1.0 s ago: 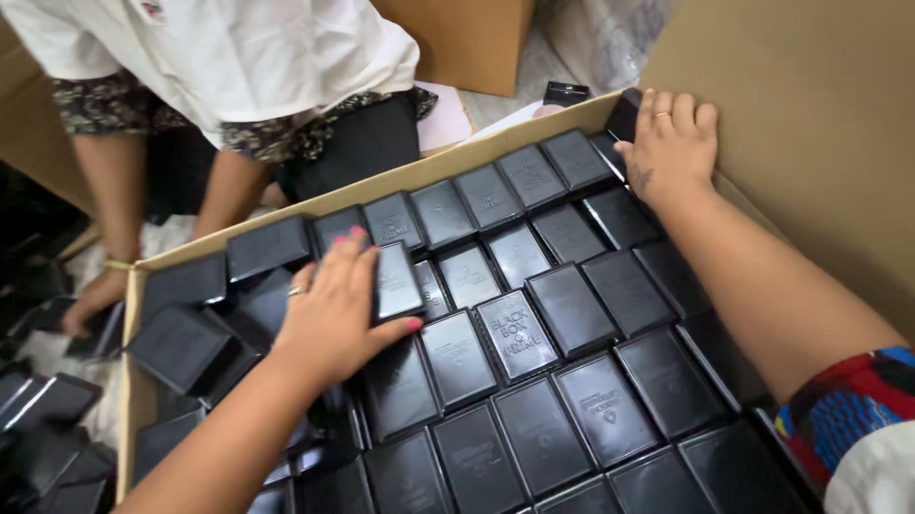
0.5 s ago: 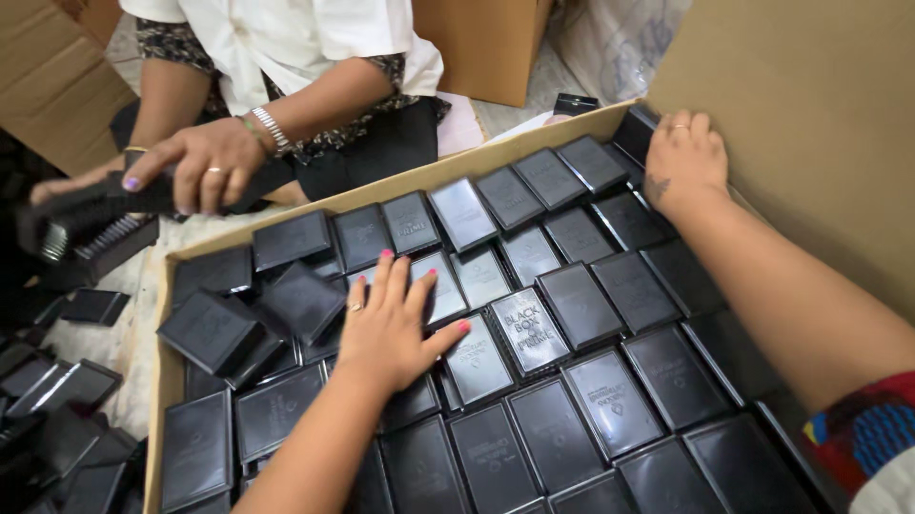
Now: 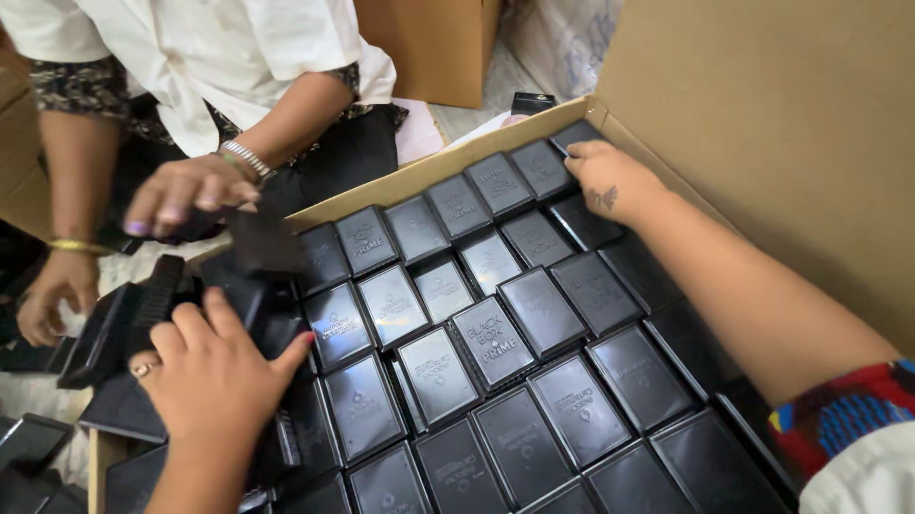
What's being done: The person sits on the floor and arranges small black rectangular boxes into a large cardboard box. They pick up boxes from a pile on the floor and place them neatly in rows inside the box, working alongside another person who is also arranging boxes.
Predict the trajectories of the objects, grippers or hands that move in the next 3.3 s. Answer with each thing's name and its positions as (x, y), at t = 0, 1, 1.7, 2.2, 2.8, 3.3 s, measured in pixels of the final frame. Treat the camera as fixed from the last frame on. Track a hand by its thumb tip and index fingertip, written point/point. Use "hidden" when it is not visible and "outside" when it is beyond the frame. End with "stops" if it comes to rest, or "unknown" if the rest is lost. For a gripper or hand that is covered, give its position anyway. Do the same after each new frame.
small black rectangular box: hidden (482, 252) (471, 231) (496, 259) (441, 279) (441, 279)
small black rectangular box: hidden (371, 247) (407, 266) (431, 278) (387, 301) (387, 301)
small black rectangular box: hidden (218, 313) (218, 313) (218, 313) (291, 262) (408, 251)
left hand: (307, 344)/(207, 301) (423, 304)/(358, 207) (508, 254)/(438, 252) (530, 290)/(476, 238) (341, 289)/(285, 271) (302, 351)/(219, 274)
right hand: (587, 176)/(563, 156) (471, 251)/(490, 220) (506, 227)/(522, 224) (531, 250)/(546, 204) (508, 238)/(515, 173) (564, 187)/(583, 152)

